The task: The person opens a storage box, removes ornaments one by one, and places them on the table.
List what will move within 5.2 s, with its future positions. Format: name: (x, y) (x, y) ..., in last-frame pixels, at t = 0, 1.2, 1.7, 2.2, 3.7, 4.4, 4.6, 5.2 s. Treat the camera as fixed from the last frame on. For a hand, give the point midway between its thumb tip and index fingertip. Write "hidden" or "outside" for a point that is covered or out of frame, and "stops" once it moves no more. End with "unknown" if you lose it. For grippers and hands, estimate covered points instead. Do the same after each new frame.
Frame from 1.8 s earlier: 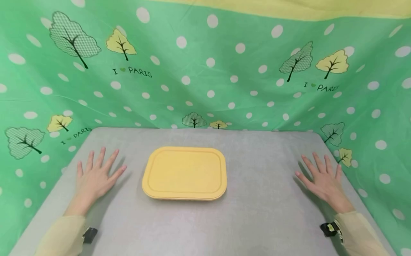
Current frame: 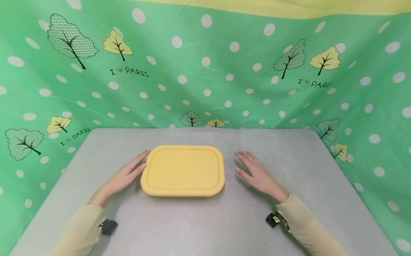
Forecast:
yellow box lid: (183, 170) (184, 168) (183, 165) (184, 164) (191, 127) (191, 125) (191, 129) (191, 135)
left hand: (144, 158) (141, 169) (141, 167) (140, 165) (152, 129) (154, 126) (155, 131) (157, 138)
right hand: (234, 161) (221, 168) (222, 167) (225, 168) (223, 129) (219, 129) (218, 134) (218, 140)

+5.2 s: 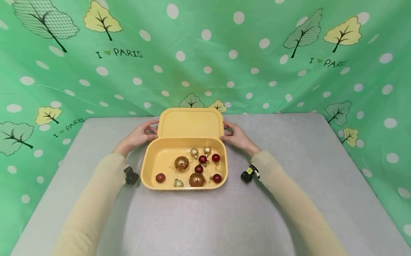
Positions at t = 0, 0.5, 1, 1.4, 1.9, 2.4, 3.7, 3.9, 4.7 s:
left hand: (155, 129) (154, 131) (145, 142) (139, 151) (148, 157) (149, 161) stops
right hand: (220, 129) (219, 132) (228, 139) (231, 149) (228, 152) (223, 149) (179, 161) stops

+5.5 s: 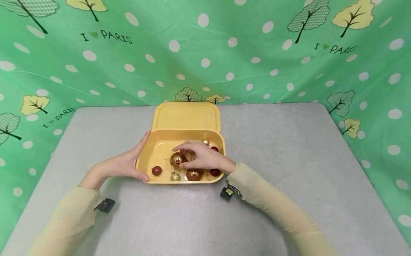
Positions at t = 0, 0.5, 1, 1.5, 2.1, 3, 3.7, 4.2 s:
large shiny gold ornament: (177, 160) (180, 149) (211, 129) (235, 126) (243, 131) (241, 130) (238, 133) (238, 133)
right hand: (173, 159) (178, 148) (211, 128) (235, 122) (243, 128) (241, 126) (241, 123) (223, 135)

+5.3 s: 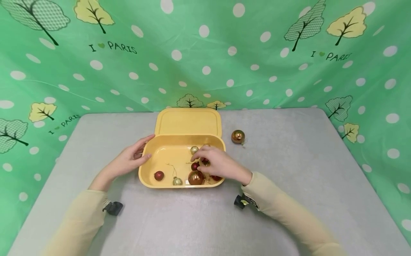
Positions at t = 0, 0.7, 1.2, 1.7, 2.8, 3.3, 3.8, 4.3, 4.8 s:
small dark red ornament: (195, 166) (194, 164) (192, 164) (191, 159) (228, 143) (247, 136) stops
right hand: (192, 165) (189, 167) (187, 165) (186, 160) (225, 141) (243, 135) (248, 134) (246, 135) (251, 132)

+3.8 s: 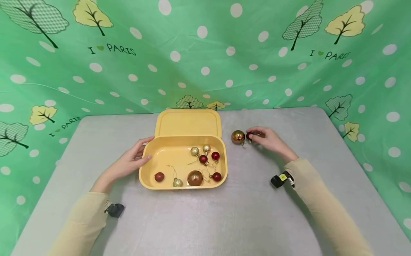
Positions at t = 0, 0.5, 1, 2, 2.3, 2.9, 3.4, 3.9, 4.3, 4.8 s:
small pale gold ornament: (207, 148) (207, 148) (207, 148) (207, 148) (207, 148) (207, 148) (205, 150) (200, 156) (195, 156) (200, 152)
right hand: (247, 134) (246, 135) (250, 132) (227, 142) (216, 145) (201, 149) (195, 150) (194, 158) (190, 158) (196, 153)

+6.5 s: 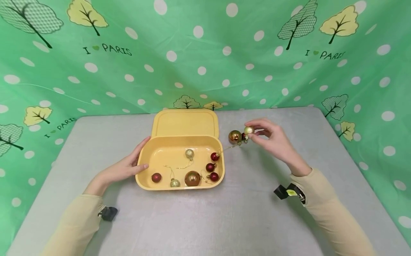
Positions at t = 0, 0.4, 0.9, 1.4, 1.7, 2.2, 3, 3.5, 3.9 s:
small pale gold ornament: (249, 131) (249, 133) (238, 135) (246, 135) (256, 140) (263, 134) (276, 116) (275, 110) (276, 103)
small shiny red ornament: (215, 156) (215, 156) (213, 156) (213, 155) (214, 150) (214, 149) (279, 138) (250, 135) (250, 135)
right hand: (245, 130) (247, 133) (236, 135) (245, 134) (255, 139) (262, 133) (276, 115) (275, 109) (274, 101)

